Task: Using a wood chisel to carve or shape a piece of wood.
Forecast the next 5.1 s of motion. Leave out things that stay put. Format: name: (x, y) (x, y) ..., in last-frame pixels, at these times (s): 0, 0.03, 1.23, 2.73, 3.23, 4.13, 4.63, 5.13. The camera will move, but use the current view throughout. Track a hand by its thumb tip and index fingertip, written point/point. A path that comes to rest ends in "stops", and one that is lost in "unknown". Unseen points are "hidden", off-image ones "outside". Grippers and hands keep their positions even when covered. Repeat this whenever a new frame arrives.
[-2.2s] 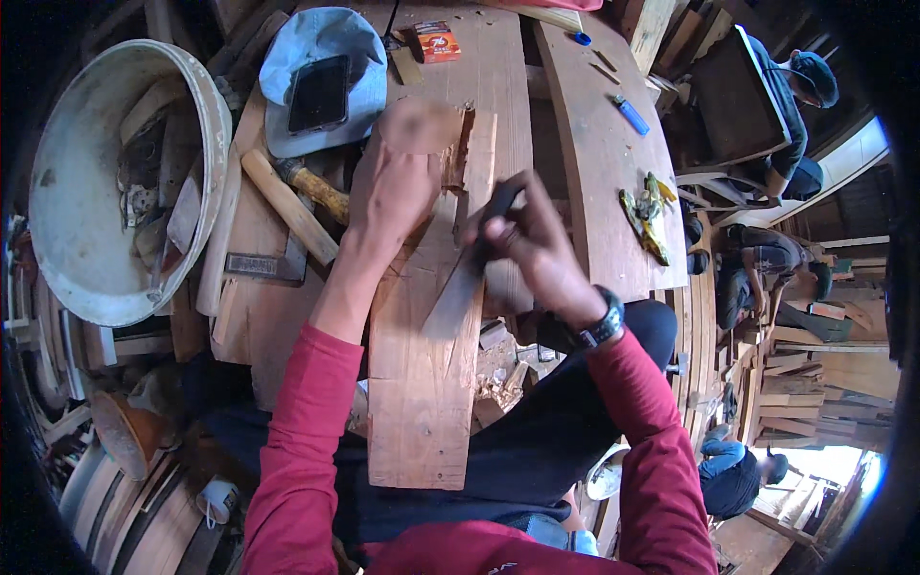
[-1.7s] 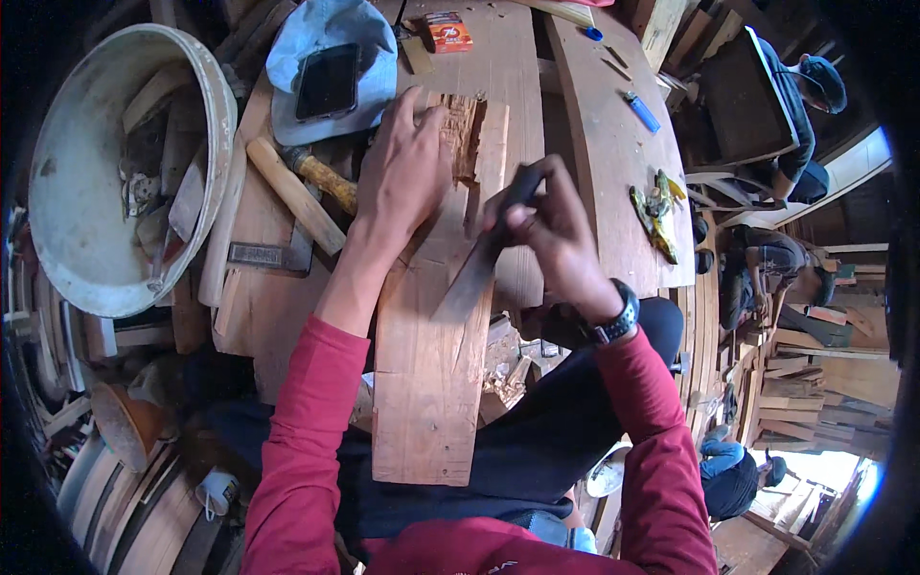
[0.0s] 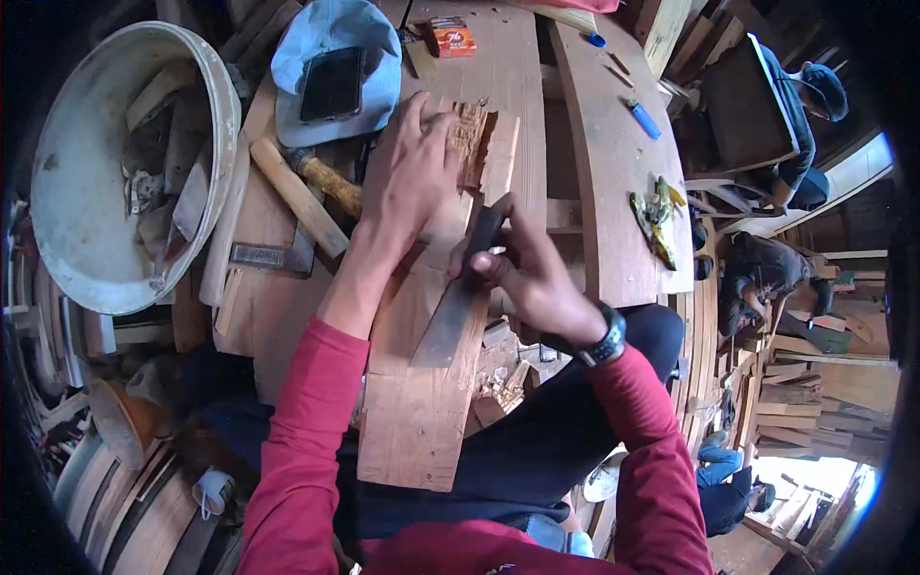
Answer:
wide flat metal chisel: (460, 292) (464, 283) (463, 288) (484, 267) (475, 274) (503, 279) (500, 276) (502, 261)
right hand: (490, 237)/(490, 192) (490, 235)/(490, 190) (488, 243)/(487, 212) (500, 230)/(503, 200) (506, 226)/(513, 199) (522, 228)/(539, 199) (508, 219)/(528, 195) (501, 205)/(521, 183)

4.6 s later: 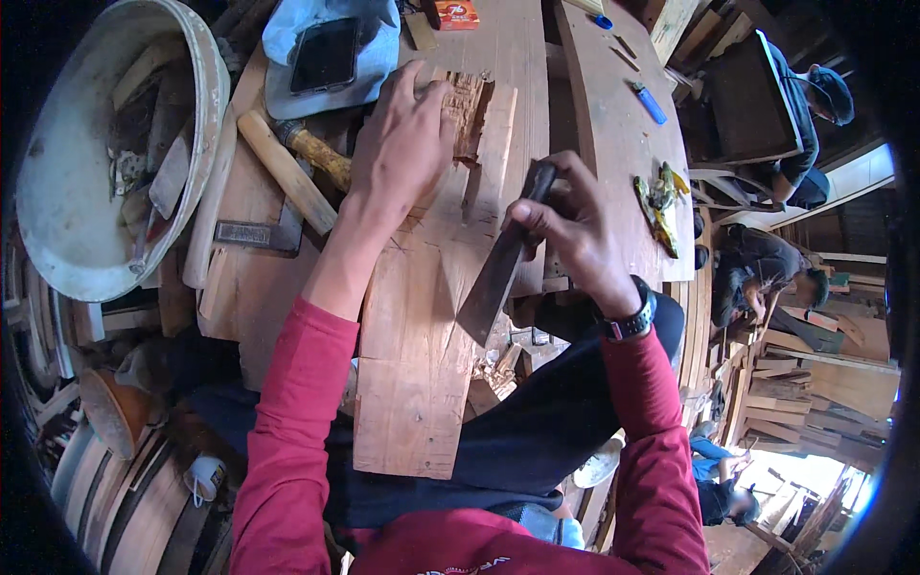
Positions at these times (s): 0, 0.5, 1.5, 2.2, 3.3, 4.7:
wide flat metal chisel: (502, 260) (504, 245) (502, 257) (480, 284) (501, 258) (480, 283)
right hand: (513, 201)/(534, 178) (506, 186)/(527, 165) (498, 192)/(518, 173) (490, 205)/(506, 188) (504, 192)/(517, 180) (493, 208)/(507, 184)

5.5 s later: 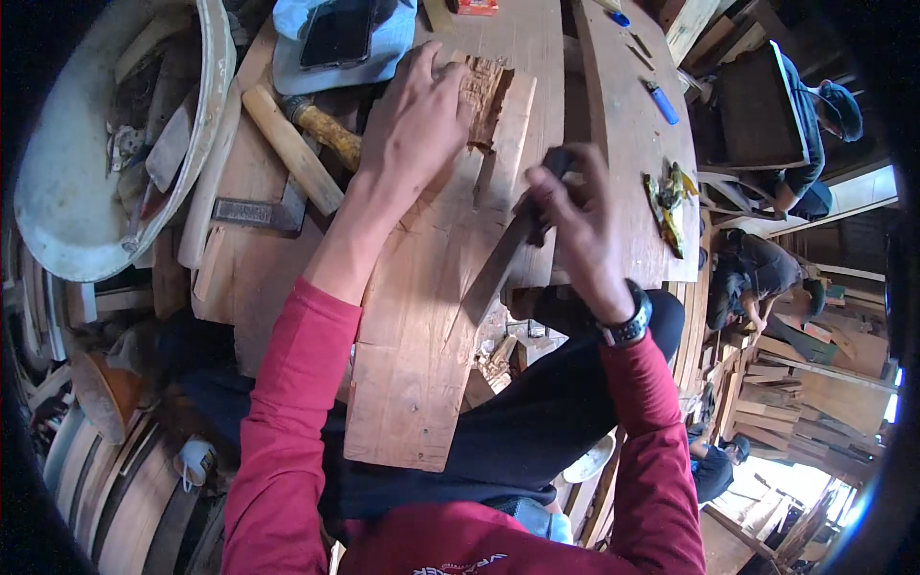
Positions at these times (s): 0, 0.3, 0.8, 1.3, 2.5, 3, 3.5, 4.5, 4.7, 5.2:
wide flat metal chisel: (507, 247) (508, 244) (496, 257) (486, 270) (509, 247) (483, 278) (500, 258) (483, 276) (505, 256) (497, 266)
right hand: (516, 180)/(532, 170) (519, 177)/(534, 166) (512, 177)/(528, 159) (489, 202)/(510, 173) (518, 180)/(538, 162) (489, 206)/(512, 183) (504, 186)/(523, 166) (492, 190)/(512, 176) (505, 177)/(526, 166) (515, 177)/(536, 171)

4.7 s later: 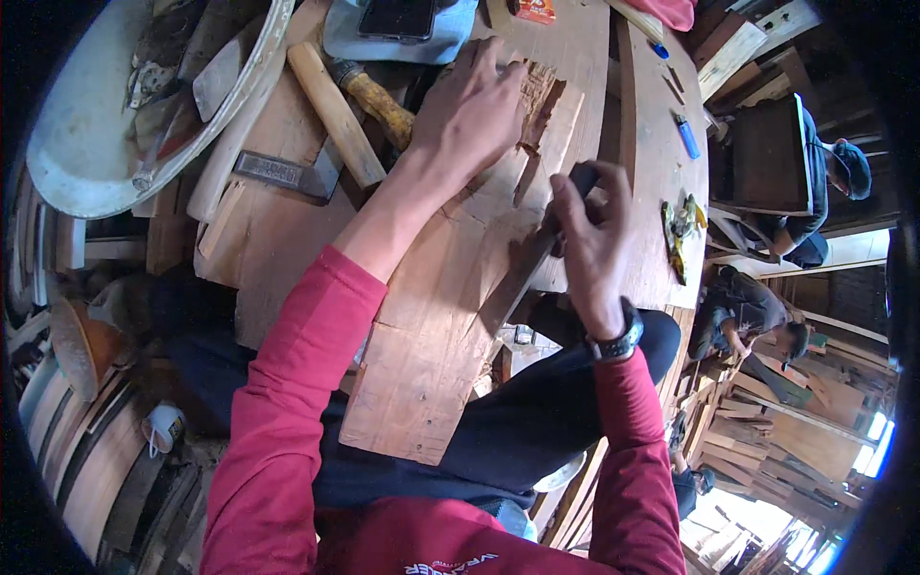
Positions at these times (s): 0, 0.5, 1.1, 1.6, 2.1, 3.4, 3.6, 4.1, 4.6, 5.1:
wide flat metal chisel: (529, 257) (520, 266) (505, 252) (491, 260) (515, 234) (505, 212) (480, 233) (480, 224) (511, 197) (503, 208)
right hand: (542, 181)/(561, 175) (551, 183)/(571, 181) (523, 172)/(548, 159) (511, 174)/(536, 162) (539, 159)/(568, 135) (529, 140)/(555, 123) (514, 141)/(534, 123) (508, 138)/(528, 121) (537, 122)/(552, 106) (537, 118)/(551, 105)

